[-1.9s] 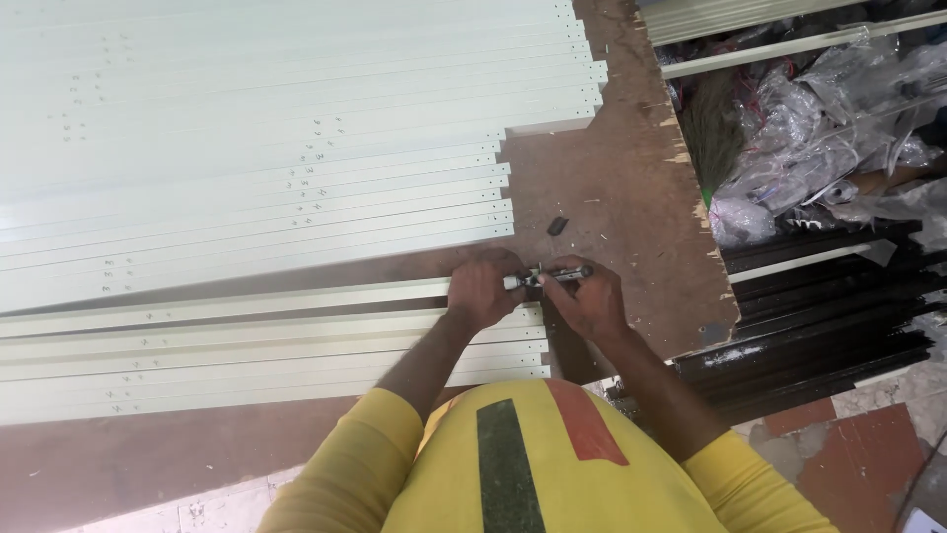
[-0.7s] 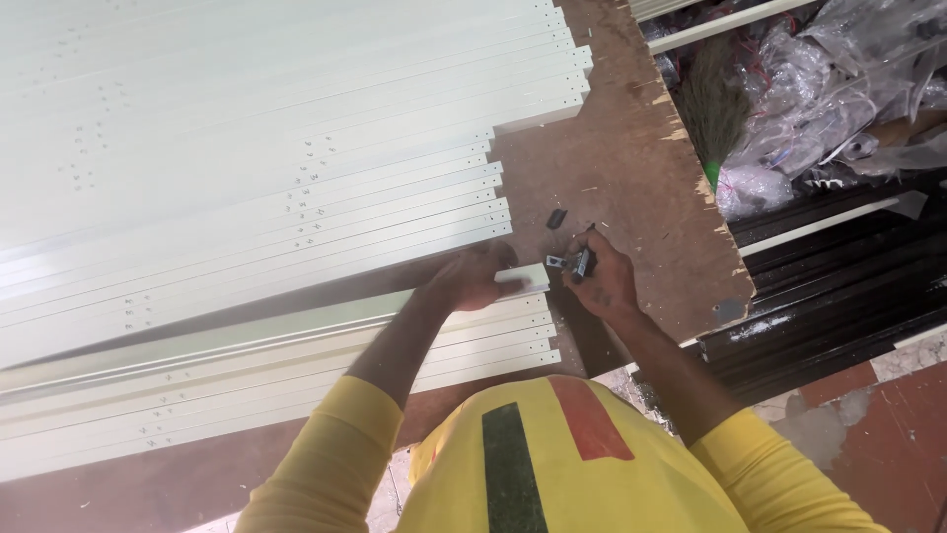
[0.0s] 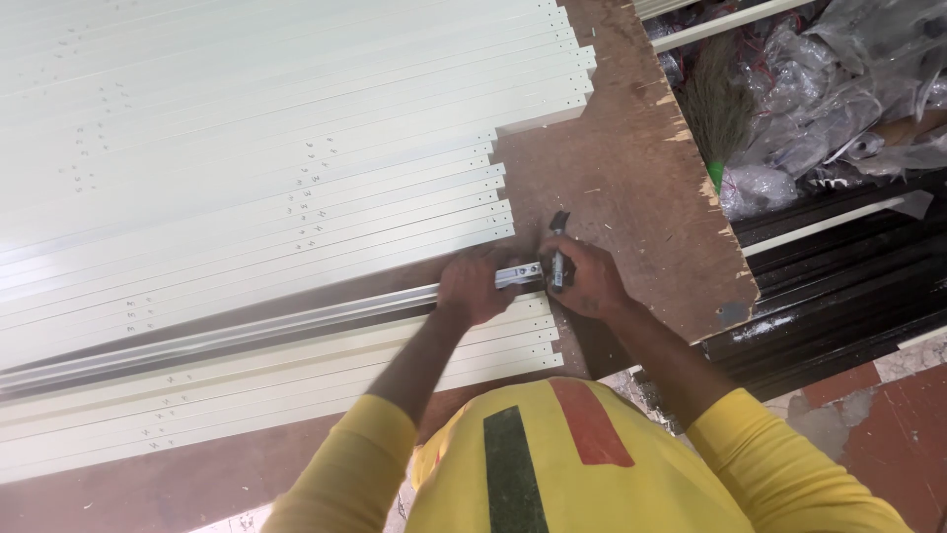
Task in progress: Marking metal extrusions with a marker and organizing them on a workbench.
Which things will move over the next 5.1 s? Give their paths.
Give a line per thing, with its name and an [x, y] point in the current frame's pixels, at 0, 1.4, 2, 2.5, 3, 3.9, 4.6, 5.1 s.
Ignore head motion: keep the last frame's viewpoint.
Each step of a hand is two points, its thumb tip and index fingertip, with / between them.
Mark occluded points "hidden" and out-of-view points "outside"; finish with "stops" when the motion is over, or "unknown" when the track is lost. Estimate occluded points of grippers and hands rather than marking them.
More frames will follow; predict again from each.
black marker pen: [558, 264] [551, 267] [608, 265] [596, 266] [584, 267] [561, 270] [580, 260] [552, 265]
small metal bracket: [528, 272] [524, 271] [577, 262] [563, 267] [554, 271] [529, 274] stops
long white metal extrusion: [274, 321] [262, 330] [261, 297] stops
long white metal extrusion: [274, 351] [274, 351] [274, 351] [263, 328] [264, 326] [268, 332] stops
left hand: [514, 286]/[516, 260] [523, 284]/[526, 246] [506, 304]/[501, 285] [505, 301]/[491, 258] [489, 293]/[486, 273] [523, 288]/[516, 263] [538, 286]/[538, 253] [531, 278]/[533, 257]
right hand: [551, 278]/[551, 250] [539, 270]/[543, 246] [589, 272]/[598, 253] [578, 277]/[584, 256] [567, 280]/[573, 257] [551, 284]/[552, 257] [556, 264]/[558, 258] [540, 276]/[538, 261]

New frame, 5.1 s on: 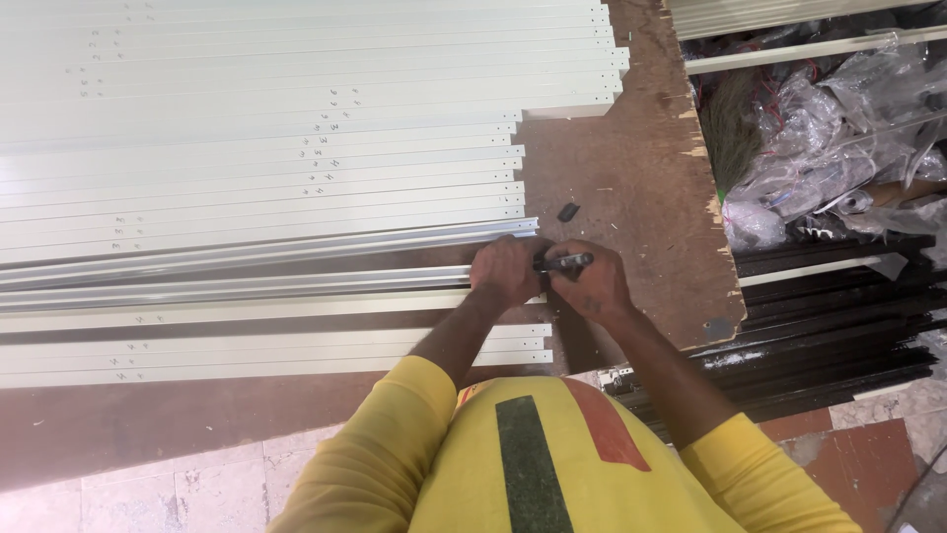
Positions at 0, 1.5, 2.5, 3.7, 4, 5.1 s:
black marker pen: [567, 262] [617, 277] [597, 275] [608, 266] [588, 268] [588, 271]
small metal bracket: [539, 265] [592, 275] [569, 275] [532, 280] [527, 286] [523, 286]
long white metal extrusion: [266, 287] [273, 267] stops
long white metal extrusion: [266, 309] [278, 295] [286, 302] [249, 309] [264, 302] [252, 309]
left hand: [543, 273]/[547, 252] [398, 297]/[394, 278] [403, 299]/[402, 280] [547, 303]/[536, 263] [544, 303]/[532, 264] [538, 304]/[538, 261]
right hand: [553, 271]/[553, 256] [602, 287]/[610, 269] [581, 287]/[589, 267] [581, 267]/[583, 264] [559, 270]/[564, 268] [558, 269]/[562, 258]

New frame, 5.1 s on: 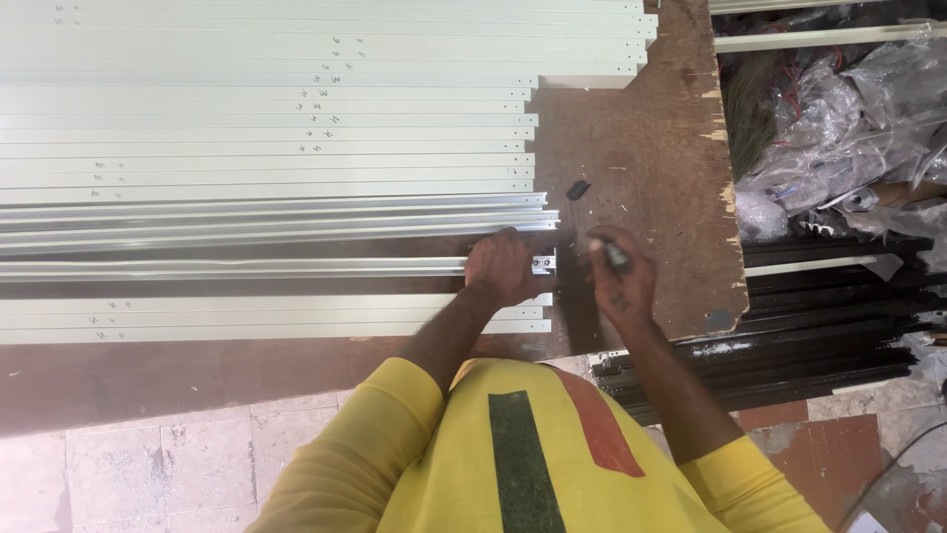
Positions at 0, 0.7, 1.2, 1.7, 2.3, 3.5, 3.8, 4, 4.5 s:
black marker pen: [613, 255] [652, 290] [616, 298] [618, 294] [601, 287] [620, 285] [594, 283] [588, 281] [599, 283]
small metal bracket: [543, 264] [619, 279] [589, 289] [593, 285] [574, 277] [556, 279] stops
long white metal extrusion: [274, 268] [316, 242] stops
long white metal extrusion: [274, 303] [274, 303] [277, 306] [277, 288] [286, 276] [296, 281] stops
left hand: [557, 284]/[561, 239] [489, 328]/[483, 280] [483, 310]/[474, 296] [479, 290]/[473, 267] [461, 288]/[475, 271] [561, 306]/[567, 259] [558, 301]/[567, 262] stops
right hand: [581, 250]/[586, 239] [629, 291]/[645, 274] [596, 308]/[608, 281] [599, 304]/[611, 279] [582, 296]/[592, 270] [593, 279]/[594, 271] [576, 284]/[580, 271] [572, 290]/[573, 271] [581, 278]/[589, 259]

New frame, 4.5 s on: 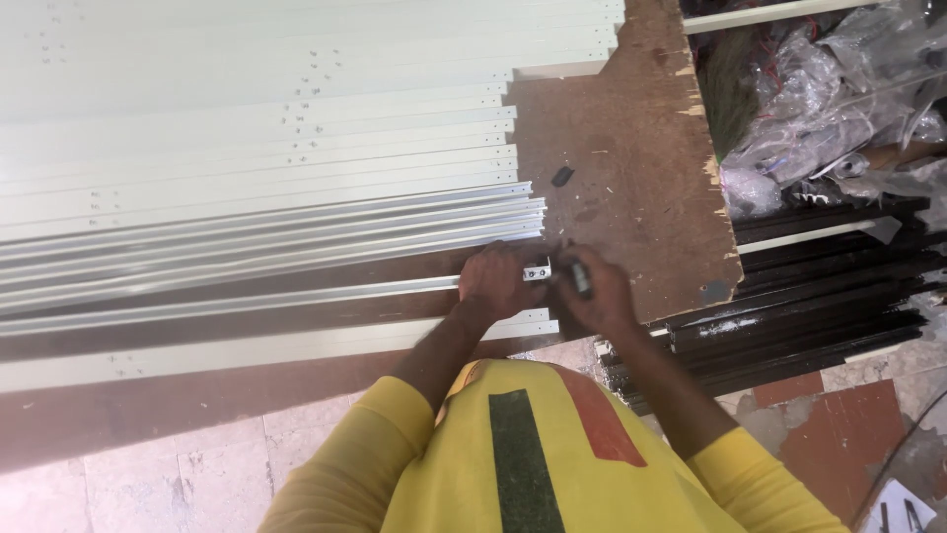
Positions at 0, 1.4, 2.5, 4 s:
black marker pen: [579, 274] [618, 278] [596, 285] [555, 280]
small metal bracket: [537, 272] [588, 267] [567, 276] [526, 283]
long white metal extrusion: [269, 301] [272, 279] stops
long white metal extrusion: [272, 346] [277, 339] [279, 299] [263, 311]
left hand: [542, 290]/[546, 252] [501, 323]/[497, 298] [477, 295]/[500, 274] [519, 293]/[535, 265]
right hand: [560, 271]/[566, 252] [596, 279]/[610, 262] [577, 291]/[588, 268] [539, 291]/[540, 272]

